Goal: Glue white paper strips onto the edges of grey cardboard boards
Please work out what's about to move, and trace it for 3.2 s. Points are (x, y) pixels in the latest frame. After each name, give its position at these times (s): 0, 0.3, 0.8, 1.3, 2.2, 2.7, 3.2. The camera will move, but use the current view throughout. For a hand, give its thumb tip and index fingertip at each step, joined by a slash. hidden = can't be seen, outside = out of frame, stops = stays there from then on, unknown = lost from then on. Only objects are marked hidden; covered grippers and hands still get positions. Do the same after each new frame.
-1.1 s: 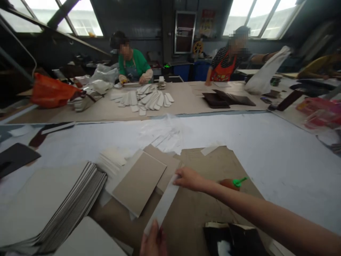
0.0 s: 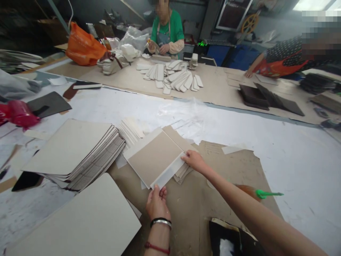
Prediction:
white paper strip: (168, 172) (169, 172) (167, 173) (166, 172) (175, 164) (182, 195) (195, 247)

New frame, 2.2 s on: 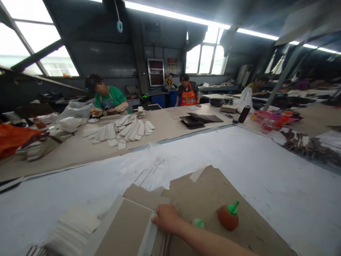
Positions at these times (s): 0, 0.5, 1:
white paper strip: (148, 240) outside outside

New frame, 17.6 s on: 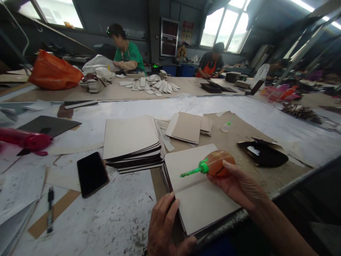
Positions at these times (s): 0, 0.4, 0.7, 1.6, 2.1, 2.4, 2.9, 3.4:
amber glue bottle with green nozzle: (219, 164) (215, 164) (210, 160) (208, 159) (212, 163) (221, 174) (236, 192) (246, 198)
right hand: (222, 160)/(215, 155) (211, 169)/(218, 154) (204, 163)/(212, 148) (200, 161)/(208, 149) (205, 165)/(212, 152) (214, 177)/(219, 161) (229, 196)/(229, 174) (241, 204)/(239, 181)

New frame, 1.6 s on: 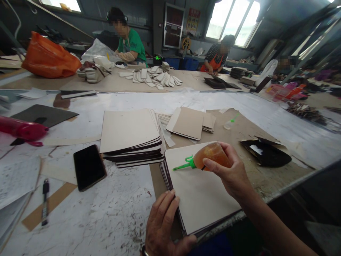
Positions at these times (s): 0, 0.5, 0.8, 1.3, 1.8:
amber glue bottle with green nozzle: (212, 157) (216, 162) (226, 174) (242, 194) (253, 201)
right hand: (204, 160)/(213, 146) (209, 164)/(216, 150) (219, 177)/(224, 160) (235, 198)/(235, 174) (247, 207)/(244, 182)

